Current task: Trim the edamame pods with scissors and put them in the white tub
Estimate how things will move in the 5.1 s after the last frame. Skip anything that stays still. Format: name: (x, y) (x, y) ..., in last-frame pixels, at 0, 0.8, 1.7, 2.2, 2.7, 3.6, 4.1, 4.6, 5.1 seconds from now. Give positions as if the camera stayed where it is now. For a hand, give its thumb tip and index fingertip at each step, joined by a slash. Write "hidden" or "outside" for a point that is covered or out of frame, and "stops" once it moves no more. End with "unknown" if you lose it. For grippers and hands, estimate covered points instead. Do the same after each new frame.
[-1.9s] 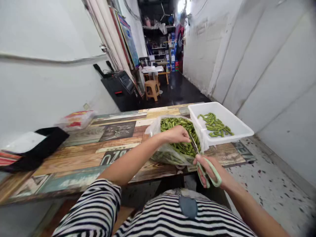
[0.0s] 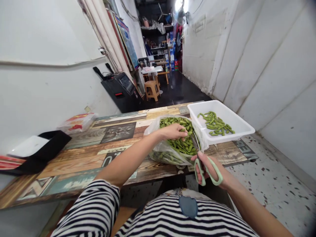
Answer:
green edamame pod: (188, 134) (186, 136) (201, 117) hidden hidden hidden hidden hidden hidden
left hand: (189, 136)/(188, 138) (190, 139)/(185, 139) (204, 115)/(204, 115) (180, 132)/(183, 132) (189, 139)/(188, 139) (191, 136)/(185, 135) (182, 127)/(180, 127) (183, 128)/(180, 130) (190, 128)/(188, 131)

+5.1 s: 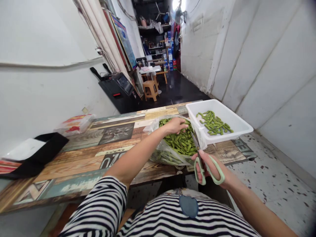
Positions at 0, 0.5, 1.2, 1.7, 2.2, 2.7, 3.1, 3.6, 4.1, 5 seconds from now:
green edamame pod: hidden hidden hidden hidden hidden hidden (186, 138) (184, 131) hidden hidden
left hand: (189, 127)/(187, 130) (189, 135)/(183, 140) (188, 137)/(181, 138) (189, 141)/(184, 140) (202, 118)/(209, 110) (187, 129)/(190, 130) (188, 139)/(186, 140) (187, 131)/(185, 131) (186, 124)/(189, 124) (184, 139)/(182, 141)
right hand: (198, 150)/(193, 159) (194, 150)/(191, 159) (193, 149)/(190, 160) (193, 150)/(189, 161) (197, 157)/(193, 168) (198, 155)/(192, 162) (191, 152)/(192, 163) (194, 151)/(189, 158) (198, 155)/(193, 161) (190, 148)/(187, 156)

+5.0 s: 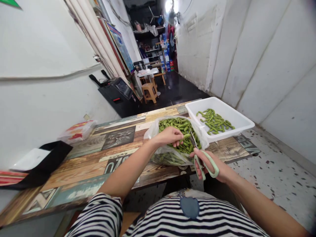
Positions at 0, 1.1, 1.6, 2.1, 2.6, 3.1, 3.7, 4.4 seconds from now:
left hand: (186, 138)/(184, 141) (187, 138)/(184, 136) (188, 140)/(186, 138) (181, 118)/(178, 119) (190, 127)/(189, 126) (185, 133)/(181, 134) (190, 139)/(186, 143) (190, 129)/(183, 132)
right hand: (193, 147)/(190, 155) (193, 148)/(189, 156) (191, 150)/(188, 159) (196, 149)/(192, 160) (199, 150)/(192, 158) (194, 147)/(191, 156) (192, 150)/(192, 159) (198, 146)/(192, 156)

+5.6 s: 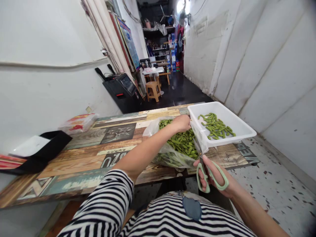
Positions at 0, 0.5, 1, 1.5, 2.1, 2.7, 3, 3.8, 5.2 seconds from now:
scissors with pale green handles: (203, 163) (200, 161) (199, 159) (196, 160) (196, 158) (198, 159) (198, 160) (197, 161) (203, 163)
green edamame pod: hidden hidden hidden hidden hidden hidden (177, 142) (185, 140) hidden
left hand: (191, 128)/(190, 128) (184, 138)/(185, 138) (183, 137)/(184, 137) (184, 147)/(184, 144) (191, 139)/(183, 136) (177, 135)/(177, 131) (178, 148)/(179, 143) (189, 140)/(184, 146) (191, 127)/(191, 128)
right hand: (201, 155)/(195, 165) (195, 153)/(191, 162) (193, 153)/(190, 161) (188, 154)/(189, 164) (193, 151)/(187, 159) (193, 152)/(190, 162) (193, 153)/(189, 163) (188, 157)/(190, 165) (200, 155)/(194, 164)

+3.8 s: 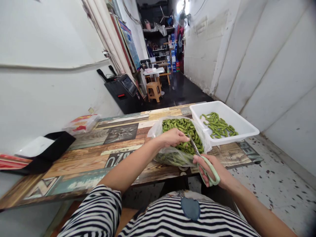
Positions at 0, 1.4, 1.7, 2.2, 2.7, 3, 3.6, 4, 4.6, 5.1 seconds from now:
scissors with pale green handles: (201, 159) (207, 161) (210, 162) (203, 159) (202, 161) (201, 158) (203, 159) (206, 158) (202, 157) (202, 157)
left hand: (193, 139)/(187, 145) (194, 126)/(194, 127) (199, 135)/(196, 133) (190, 137)/(186, 143) (190, 141)/(186, 143) (191, 137)/(184, 134) (184, 133)/(186, 129) (190, 134)/(194, 133) (192, 136)/(187, 141) (192, 136)/(188, 136)
right hand: (193, 155)/(194, 164) (205, 153)/(198, 163) (208, 155)/(200, 163) (195, 153)/(195, 163) (192, 156)/(195, 165) (197, 150)/(192, 161) (198, 152)/(195, 162) (203, 150)/(198, 160) (196, 151)/(194, 160) (197, 149)/(194, 160)

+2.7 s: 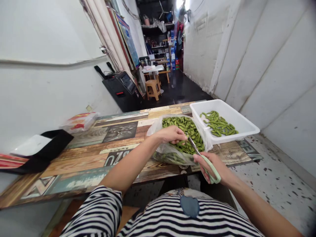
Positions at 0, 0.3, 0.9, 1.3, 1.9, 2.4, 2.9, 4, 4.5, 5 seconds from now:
left hand: (191, 140)/(187, 142) (191, 135)/(184, 133) (185, 131)/(186, 127) (190, 133)/(194, 132) (193, 135)/(188, 139) (193, 134)/(189, 134) (195, 138)/(193, 141) (191, 133)/(190, 132) (192, 133)/(191, 133) (196, 135)/(191, 136)
right hand: (193, 154)/(196, 163) (198, 149)/(193, 159) (199, 151)/(196, 160) (204, 149)/(198, 158) (197, 150)/(194, 159) (198, 148)/(195, 158) (198, 148)/(194, 158) (201, 148)/(197, 158) (198, 148)/(196, 158) (197, 148)/(195, 158)

